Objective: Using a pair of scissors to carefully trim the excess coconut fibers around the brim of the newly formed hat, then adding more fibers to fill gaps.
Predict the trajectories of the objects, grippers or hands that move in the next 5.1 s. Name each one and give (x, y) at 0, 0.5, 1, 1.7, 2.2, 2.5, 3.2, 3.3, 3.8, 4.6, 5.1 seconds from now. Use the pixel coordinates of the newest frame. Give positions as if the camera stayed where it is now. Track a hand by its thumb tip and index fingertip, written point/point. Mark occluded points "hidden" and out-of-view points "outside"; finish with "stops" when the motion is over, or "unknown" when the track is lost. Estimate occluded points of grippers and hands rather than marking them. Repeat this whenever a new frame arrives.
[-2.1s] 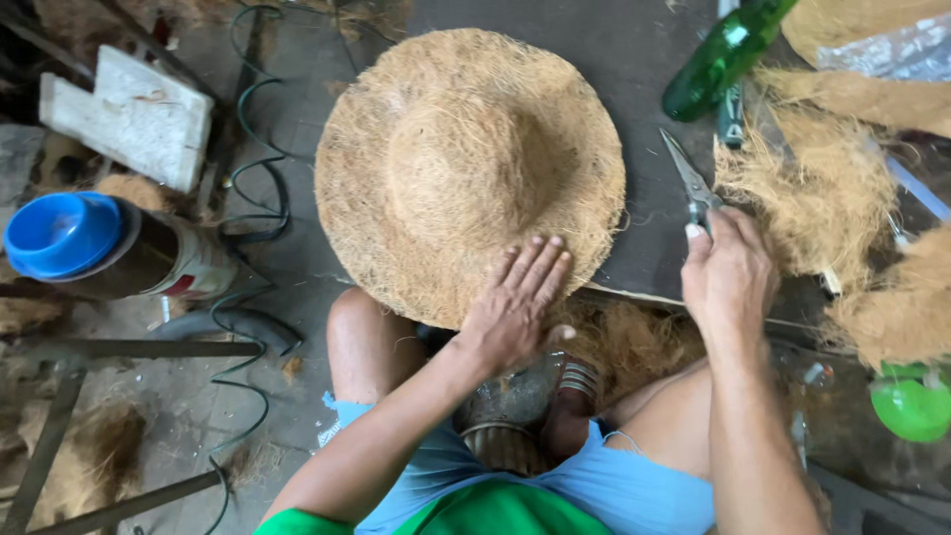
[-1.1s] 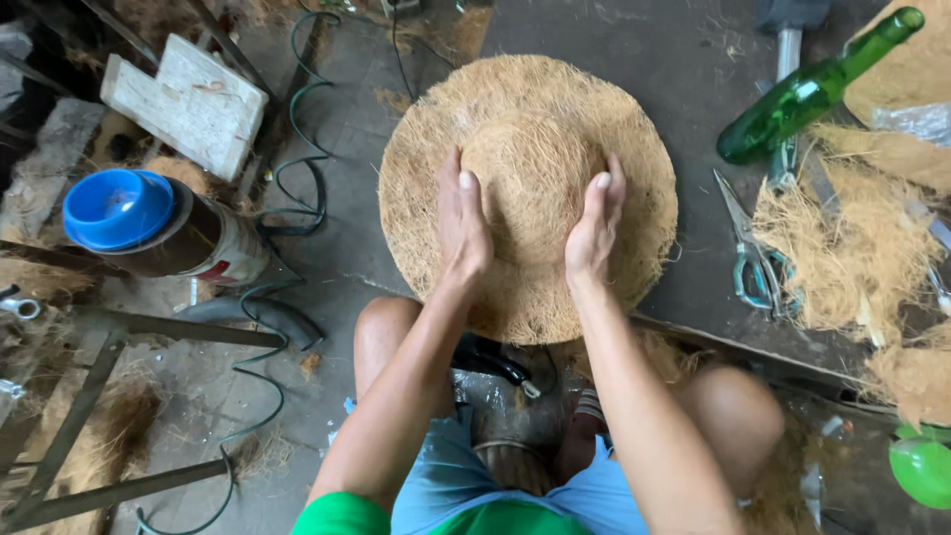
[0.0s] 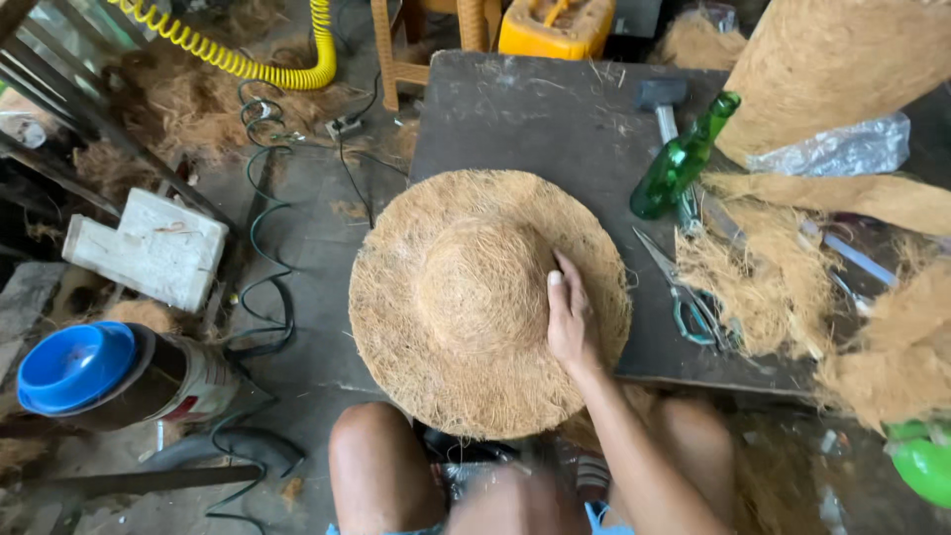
coconut fiber hat: (489, 300) (491, 302) (512, 339) (510, 319) (516, 323) (511, 320) stops
long clump of coconut fiber: (761, 275) (761, 275) (761, 275) (735, 269) (729, 287) (711, 293) (559, 216) (517, 188) (376, 115) (450, 96) (497, 146)
matted tuft of coconut fiber: hidden hidden hidden hidden hidden hidden (741, 270) (732, 269) (779, 283) (797, 305) (784, 282)
left hand: (522, 375)/(541, 361) (412, 255)/(436, 238) (455, 316)/(457, 275) (517, 298)/(490, 252) (556, 307)/(529, 253) (693, 349)/(641, 257) (575, 231)/(558, 209) (533, 199)/(507, 175) (381, 125)/(361, 125) (437, 86)/(420, 83) (532, 256)/(517, 226)
right hand: (556, 274)/(556, 251) (562, 264)/(552, 247) (592, 298)/(570, 274) (726, 258)/(719, 244) (722, 266)/(731, 244) (721, 264)/(740, 246) (731, 328)/(740, 286) (748, 327)/(739, 297) (847, 307)/(841, 283) (873, 323)/(877, 292) (839, 300)/(837, 282)

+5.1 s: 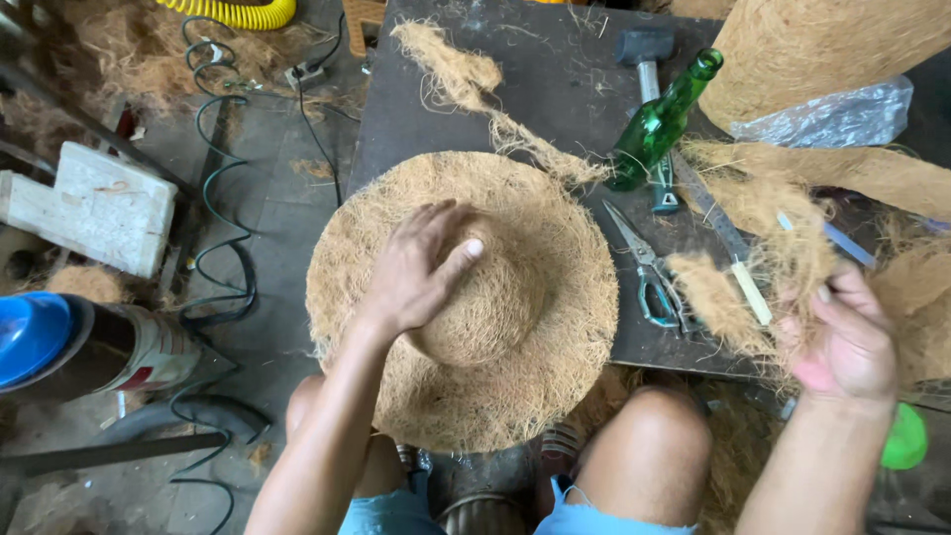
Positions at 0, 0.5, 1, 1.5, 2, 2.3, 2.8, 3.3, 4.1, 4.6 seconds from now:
coconut fiber hat: (465, 300) (468, 327) (467, 326) (472, 374) (476, 417) (495, 449) (504, 505) (504, 490) (514, 482) (512, 485)
matted tuft of coconut fiber: (758, 275) (603, 294) (587, 292) (585, 322) (580, 351) (604, 372) (592, 418) (566, 380) (568, 367) (589, 390)
left hand: (475, 246)/(468, 207) (511, 233)/(507, 184) (494, 196)/(498, 178) (416, 243)/(410, 232) (375, 294)/(378, 290) (362, 326)/(369, 314) (361, 420)/(357, 392) (485, 337)/(484, 328) (498, 307)/(495, 306) (558, 401)/(552, 342)
right hand: (814, 298)/(814, 277) (648, 282)/(626, 260) (616, 270)/(608, 251) (593, 287)/(581, 272) (581, 313)/(565, 300) (593, 323)/(575, 314) (574, 374)/(558, 354) (567, 340)/(555, 318) (588, 326)/(583, 316) (600, 335)/(598, 314)

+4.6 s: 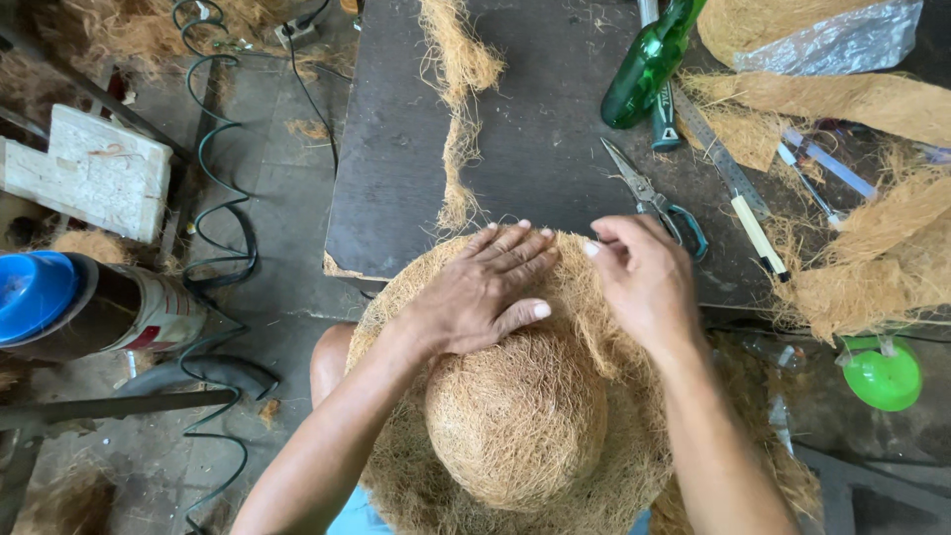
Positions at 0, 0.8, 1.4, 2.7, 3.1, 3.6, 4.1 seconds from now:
matted tuft of coconut fiber: (588, 305) (624, 320) (644, 331) (692, 486) (715, 409) (566, 307) (521, 312)
left hand: (557, 308)/(551, 262) (577, 312)/(579, 270) (584, 305)/(594, 276) (591, 308)/(620, 272) (591, 270)/(612, 235) (540, 334)/(529, 300) (491, 348)/(470, 339)
right hand: (599, 254)/(597, 234) (674, 355)/(671, 331) (673, 307)/(692, 261) (680, 436)/(681, 446) (754, 382)/(751, 374) (622, 382)/(638, 263) (589, 346)/(590, 314)

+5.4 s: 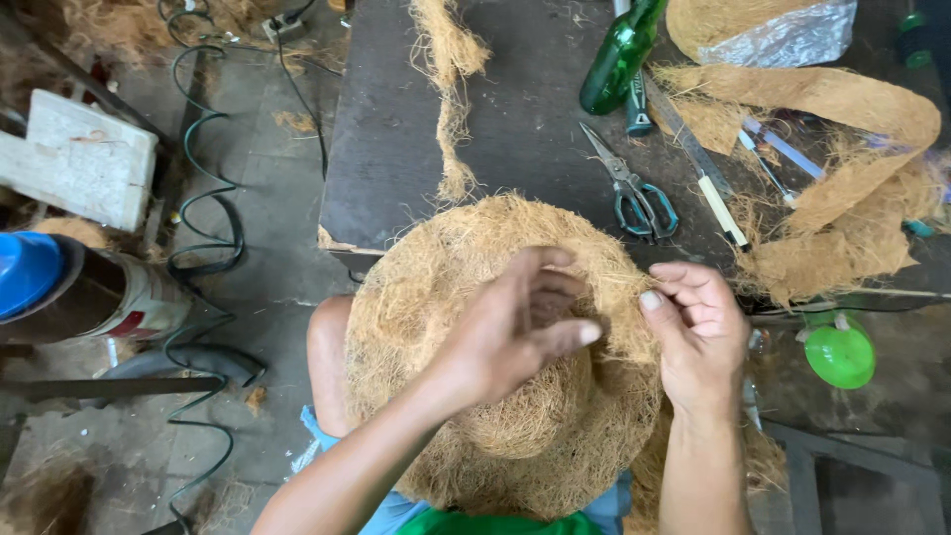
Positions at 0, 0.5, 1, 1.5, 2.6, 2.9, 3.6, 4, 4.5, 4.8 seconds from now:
matted tuft of coconut fiber: (621, 305) (614, 277) (626, 308) (646, 315) (649, 326) (661, 333) (647, 317) (643, 318) (647, 330) (648, 330)
left hand: (593, 335)/(576, 265) (583, 298)/(578, 241) (601, 300)/(614, 241) (619, 292)/(606, 303) (657, 377)/(683, 344) (659, 282)/(644, 261) (646, 285)/(644, 288) (630, 343)/(645, 290) (619, 349)/(652, 296) (620, 346)/(653, 299)
right hand: (646, 296)/(663, 269) (636, 299)/(645, 285) (657, 325)/(669, 274) (672, 328)/(665, 324) (662, 324)/(657, 297) (667, 334)/(670, 295) (657, 299)/(668, 289) (654, 316)/(677, 290) (656, 373)/(662, 352) (642, 367)/(658, 342)

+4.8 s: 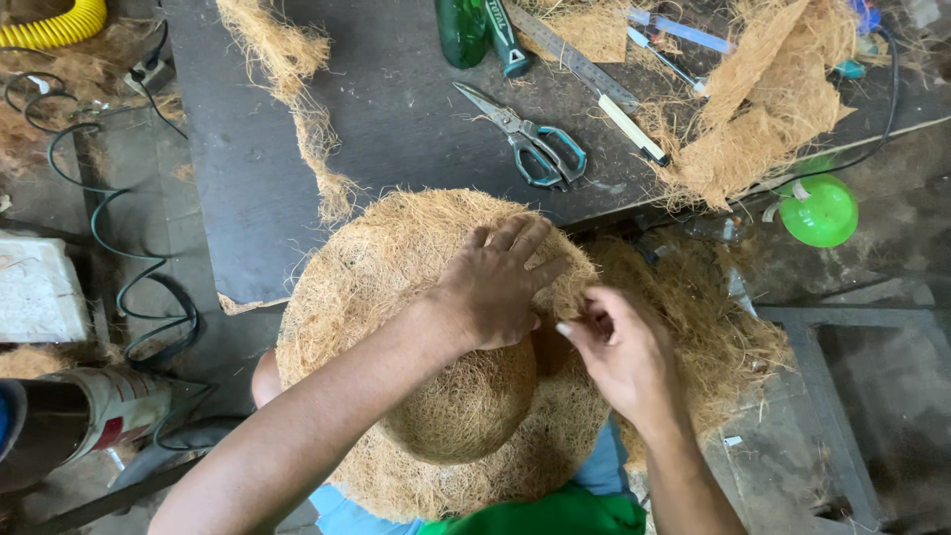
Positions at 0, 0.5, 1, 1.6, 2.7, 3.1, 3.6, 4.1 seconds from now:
left hand: (539, 325)/(563, 260) (541, 322)/(567, 266) (561, 365)/(579, 296) (556, 345)/(560, 296) (530, 323)/(537, 310) (324, 248)/(324, 222) (288, 288)/(291, 273) (274, 438)/(278, 426)
right hand: (577, 333)/(588, 299) (606, 320)/(604, 313) (603, 307)/(607, 303) (593, 326)/(600, 267) (551, 263)/(552, 204) (556, 223)/(540, 190) (519, 222)/(506, 215) (359, 202)/(353, 208)

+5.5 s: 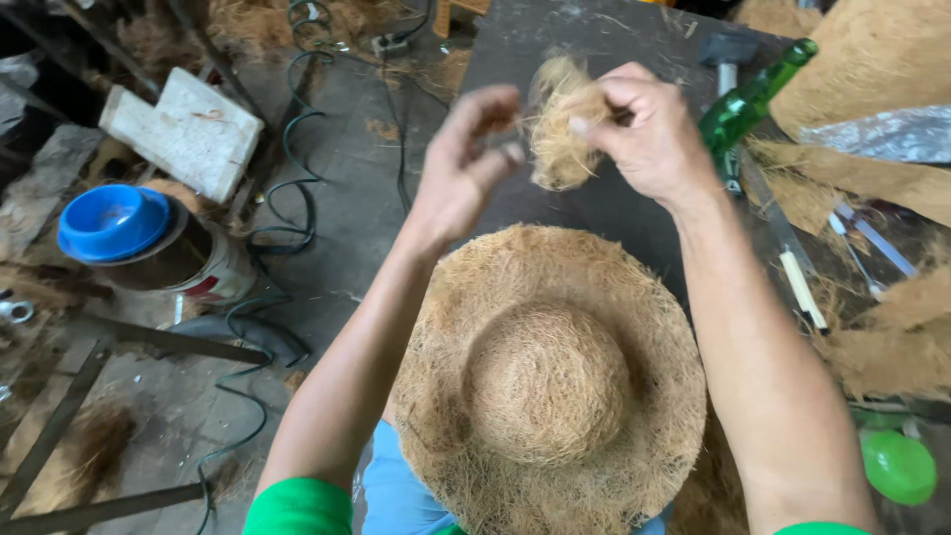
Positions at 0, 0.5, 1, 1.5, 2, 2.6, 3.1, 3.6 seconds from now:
long clump of coconut fiber: (565, 122) (628, 196) (586, 132) (515, 134) stops
thin wisp of coconut fiber: hidden (737, 103) (862, 160) (738, 318) (689, 299) (668, 292) (675, 286) (687, 283)
left hand: (517, 157)/(518, 94) (621, 252)/(626, 167) (585, 122)/(585, 122) (558, 207)/(568, 166) (642, 279)/(643, 266) (634, 263)/(643, 256) (647, 248)/(652, 259) (672, 302)/(677, 287)
right hand: (574, 128)/(570, 114) (695, 147)/(700, 129) (835, 175)/(828, 150) (710, 320)/(720, 317) (675, 305)/(681, 279) (697, 340)/(690, 321) (704, 325)/(702, 316) (696, 315)/(693, 310)

